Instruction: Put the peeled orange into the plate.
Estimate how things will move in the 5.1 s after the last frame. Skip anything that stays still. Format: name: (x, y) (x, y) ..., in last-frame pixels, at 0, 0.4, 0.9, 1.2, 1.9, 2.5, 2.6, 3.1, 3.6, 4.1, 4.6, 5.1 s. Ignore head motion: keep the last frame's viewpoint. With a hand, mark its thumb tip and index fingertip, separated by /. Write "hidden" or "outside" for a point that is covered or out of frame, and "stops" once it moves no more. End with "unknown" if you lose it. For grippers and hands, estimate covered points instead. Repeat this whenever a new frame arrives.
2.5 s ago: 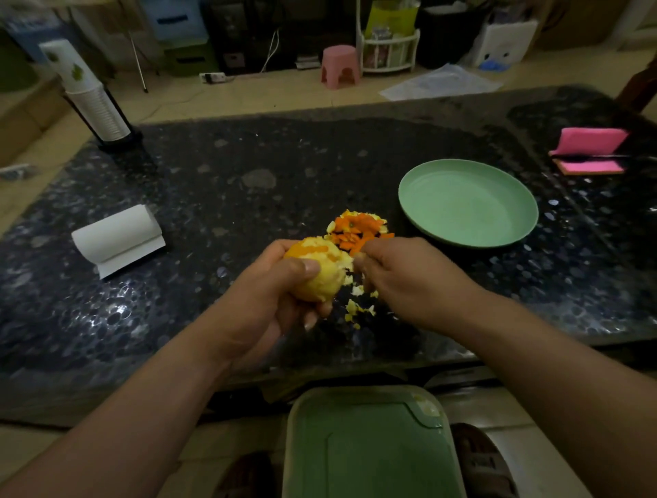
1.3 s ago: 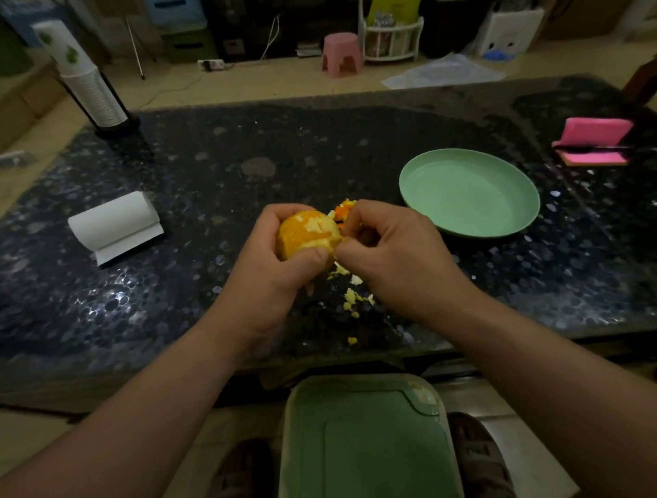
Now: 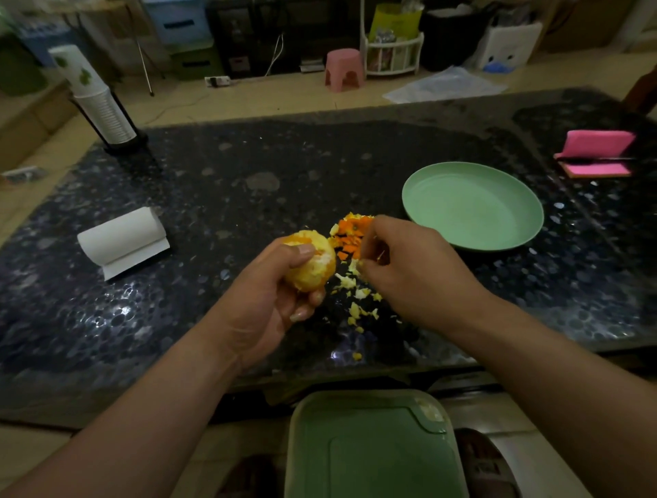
peeled orange: (310, 260) (318, 266) (315, 271) (319, 276) (319, 261) (320, 267) (322, 271) (324, 273) (318, 270) (322, 272) (320, 264) (324, 271)
left hand: (312, 254)/(322, 249) (325, 264)/(329, 254) (332, 249)/(339, 244) (332, 242)/(341, 261) (334, 236)/(334, 245) (330, 236)/(338, 257) (338, 244)/(340, 258) (334, 252)/(344, 266) (326, 253)/(338, 259) (334, 258)/(338, 256) (321, 252)/(335, 248) (338, 264)/(343, 253)
right hand: (362, 258)/(365, 261) (348, 255)/(347, 252) (350, 270)/(367, 277) (356, 268)/(362, 275) (353, 270)/(357, 276) (351, 272)/(355, 275) (352, 272)/(362, 278) (354, 268)/(372, 275) (360, 267)/(351, 258) (354, 267)/(358, 268) (358, 270)/(353, 260) (352, 271)/(363, 276)

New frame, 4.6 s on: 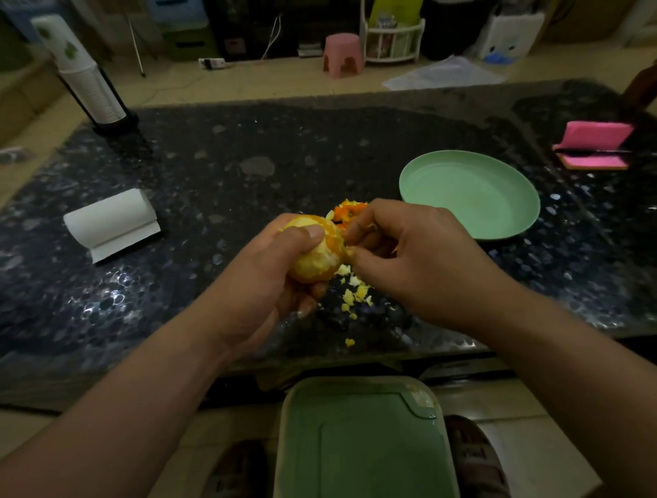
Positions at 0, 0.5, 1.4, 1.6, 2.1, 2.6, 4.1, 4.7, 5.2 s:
peeled orange: (314, 249) (318, 255) (310, 252) (310, 250) (316, 257) (315, 253) (305, 239) (311, 238) (297, 252)
left hand: (316, 235)/(330, 233) (332, 248)/(338, 238) (306, 242)/(334, 227) (306, 243)/(329, 229) (328, 255)/(336, 239) (316, 249)/(341, 230) (300, 230)/(319, 210) (302, 233)/(305, 212) (295, 237)/(306, 238)
right hand: (353, 255)/(348, 245) (347, 256)/(358, 261) (365, 231)/(350, 233) (354, 238)/(347, 232) (352, 247)/(360, 253) (366, 233)/(363, 231) (366, 244)/(362, 236) (337, 249)/(345, 241) (355, 259)/(373, 277)

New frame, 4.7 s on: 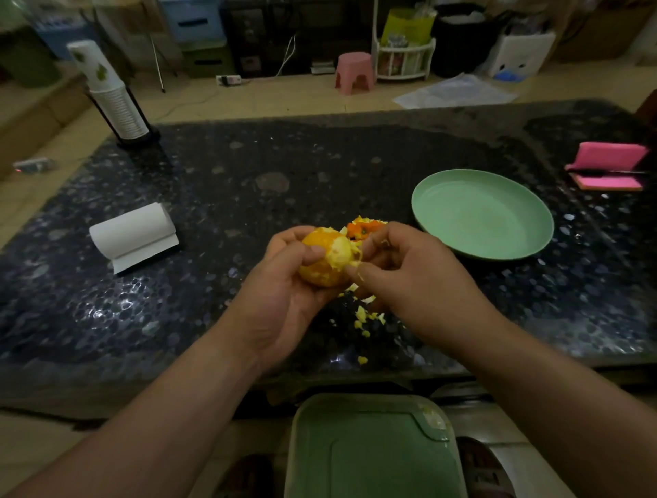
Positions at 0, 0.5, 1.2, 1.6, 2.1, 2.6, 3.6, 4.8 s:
peeled orange: (327, 257) (312, 269) (314, 266) (321, 256) (325, 254) (322, 248) (323, 259) (328, 254)
left hand: (319, 252)/(321, 231) (311, 254)/(320, 254) (306, 246)/(321, 250) (314, 243)/(320, 236) (328, 241)/(327, 226) (326, 234)/(329, 218) (317, 236)/(325, 235) (350, 278)/(334, 217)
right hand: (353, 269)/(361, 260) (369, 277)/(386, 295) (370, 289)/(366, 261) (340, 264)/(351, 272) (345, 264)/(358, 278) (345, 266)/(356, 271) (358, 262)/(355, 257) (360, 255)/(364, 256)

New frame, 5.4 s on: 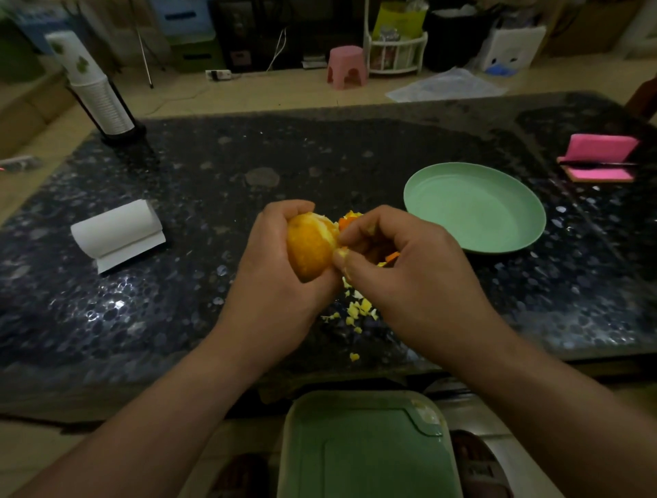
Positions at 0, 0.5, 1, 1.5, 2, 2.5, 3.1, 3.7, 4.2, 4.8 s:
peeled orange: (313, 245) (323, 250) (324, 252) (316, 260) (321, 258) (321, 267) (320, 271) (324, 282) (323, 283) (322, 273)
left hand: (344, 267)/(312, 208) (350, 280)/(318, 213) (344, 288)/(317, 216) (322, 290)/(317, 223) (325, 292)/(325, 225) (342, 295)/(324, 231) (344, 298)/(338, 251) (344, 319)/(349, 263) (341, 316)/(339, 258) (336, 307)/(336, 246)
right hand: (341, 259)/(342, 250) (348, 266)/(345, 266) (343, 274)/(349, 281) (347, 262)/(357, 267) (339, 270)/(342, 279) (355, 269)/(352, 277) (352, 268)/(349, 263) (355, 278)/(362, 283) (351, 276)/(347, 267) (385, 252)/(370, 259)

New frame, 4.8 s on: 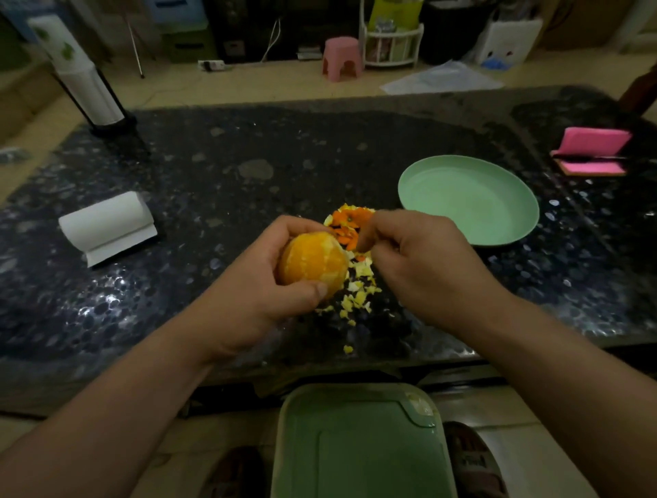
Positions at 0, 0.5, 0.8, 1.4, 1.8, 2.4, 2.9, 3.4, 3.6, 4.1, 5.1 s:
peeled orange: (313, 264) (312, 242) (323, 230) (315, 242) (318, 245) (320, 252) (322, 261) (319, 266) (318, 271) stops
left hand: (327, 298)/(328, 237) (296, 235)/(309, 210) (299, 223)/(316, 204) (318, 250)/(317, 218) (337, 257)/(322, 213) (331, 274)/(329, 222) (330, 288)/(336, 235) (328, 291)/(335, 239) (327, 297)/(336, 247) stops
right hand: (378, 243)/(363, 250) (324, 264)/(328, 238) (342, 253)/(342, 218) (345, 236)/(345, 237) (349, 250)/(353, 254) (348, 244)/(351, 246) (358, 250)/(363, 259) (350, 257)/(359, 261) (348, 266)/(365, 274) (355, 263)/(350, 255) (351, 260)/(346, 255)

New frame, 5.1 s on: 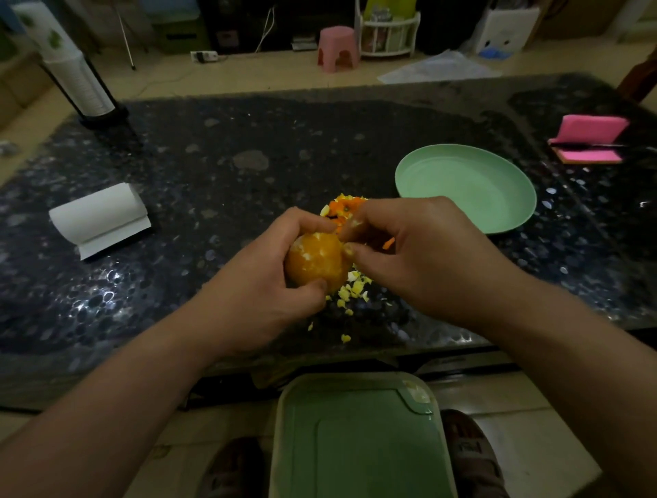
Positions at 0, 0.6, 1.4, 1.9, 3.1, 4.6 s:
peeled orange: (316, 262) (308, 256) (309, 247) stops
left hand: (328, 288)/(336, 235) (314, 284)/(324, 228) (320, 277)/(323, 224) (319, 275)/(321, 215) (299, 260)/(313, 215) (322, 258)/(324, 229)
right hand: (349, 248)/(344, 243) (361, 232)/(360, 234) (339, 247)/(340, 247) (343, 247)/(340, 241) (363, 236)/(365, 234) (338, 245)/(341, 251)

